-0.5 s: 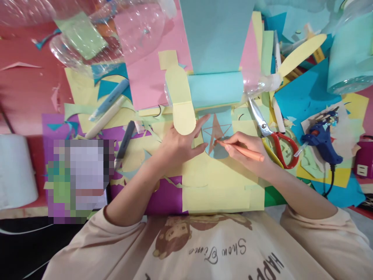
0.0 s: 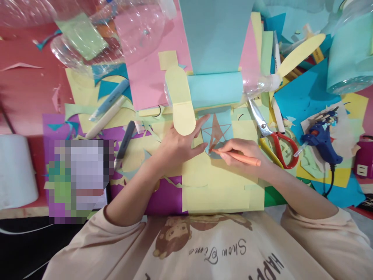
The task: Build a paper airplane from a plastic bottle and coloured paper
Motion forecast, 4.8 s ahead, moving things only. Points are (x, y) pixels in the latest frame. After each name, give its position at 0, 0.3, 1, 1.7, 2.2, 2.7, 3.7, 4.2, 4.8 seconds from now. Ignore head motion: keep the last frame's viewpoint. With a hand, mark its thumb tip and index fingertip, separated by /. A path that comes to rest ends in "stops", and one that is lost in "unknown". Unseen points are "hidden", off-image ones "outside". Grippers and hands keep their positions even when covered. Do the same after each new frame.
orange marker: (238, 157) (241, 149) (240, 148) (239, 147) (244, 147) (254, 136) (243, 135) stops
right hand: (221, 155)/(223, 158) (225, 145)/(227, 148) (225, 147)/(225, 148) (224, 147)/(223, 147) (228, 145)/(232, 150) (232, 134)/(229, 137) (221, 136)/(235, 143) (222, 135)/(236, 141) (222, 133)/(236, 140)

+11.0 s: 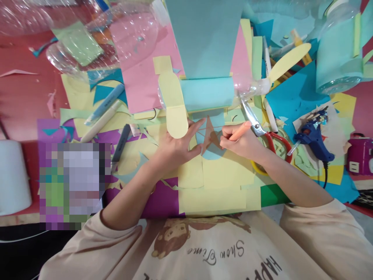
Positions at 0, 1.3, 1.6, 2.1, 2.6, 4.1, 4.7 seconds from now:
left hand: (200, 142)/(203, 120) (198, 142)/(209, 134) stops
right hand: (223, 141)/(237, 142) (220, 129)/(220, 131) (218, 130)/(218, 132) (219, 130)/(220, 133) (222, 133)/(226, 137) (220, 130)/(222, 134) (221, 128)/(223, 133)

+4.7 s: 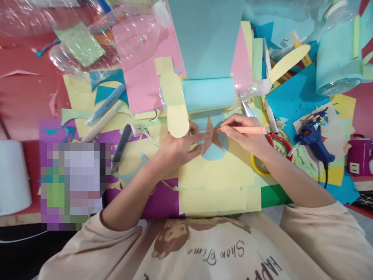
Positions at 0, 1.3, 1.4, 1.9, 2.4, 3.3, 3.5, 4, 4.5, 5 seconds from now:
orange marker: (243, 130) (241, 130) (241, 130) (244, 130) (242, 130) (252, 133) (245, 141) (246, 139) (248, 138) (244, 140)
right hand: (222, 129)/(223, 133) (222, 129)/(225, 134) (223, 130)/(226, 135) (226, 130)/(229, 136) (223, 129)/(227, 135) (230, 131)/(231, 133) (226, 138)/(228, 139) (228, 135)/(231, 138) (229, 133)/(232, 136) (227, 136)/(229, 138)

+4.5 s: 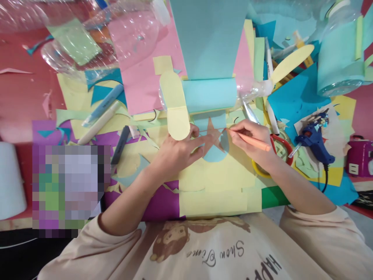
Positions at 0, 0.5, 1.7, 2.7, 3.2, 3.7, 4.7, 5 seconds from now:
orange marker: (249, 140) (245, 142) (243, 142) (242, 142) (241, 141) (240, 141) (242, 142) (244, 142)
right hand: (230, 135)/(233, 137) (228, 138)/(230, 140) (227, 138)/(228, 139) (227, 137)/(227, 138) (225, 138)/(226, 138) (225, 139)/(224, 138) (226, 139)/(227, 140) (227, 138)/(228, 140)

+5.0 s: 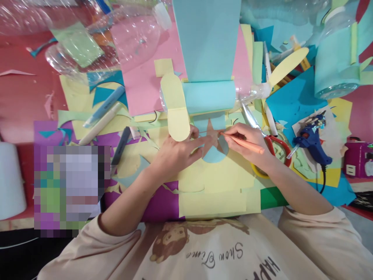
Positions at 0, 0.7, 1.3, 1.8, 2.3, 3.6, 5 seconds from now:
orange marker: (243, 143) (255, 134) (248, 134) (232, 141) (227, 142) stops
left hand: (200, 145)/(208, 139) (202, 151)/(208, 149) (203, 144)/(202, 126) stops
right hand: (226, 139)/(228, 141) (235, 132)/(231, 127) (228, 131)/(232, 132) (222, 145)/(217, 137) (221, 148)/(210, 138) (218, 145)/(208, 138) (219, 144)/(210, 139)

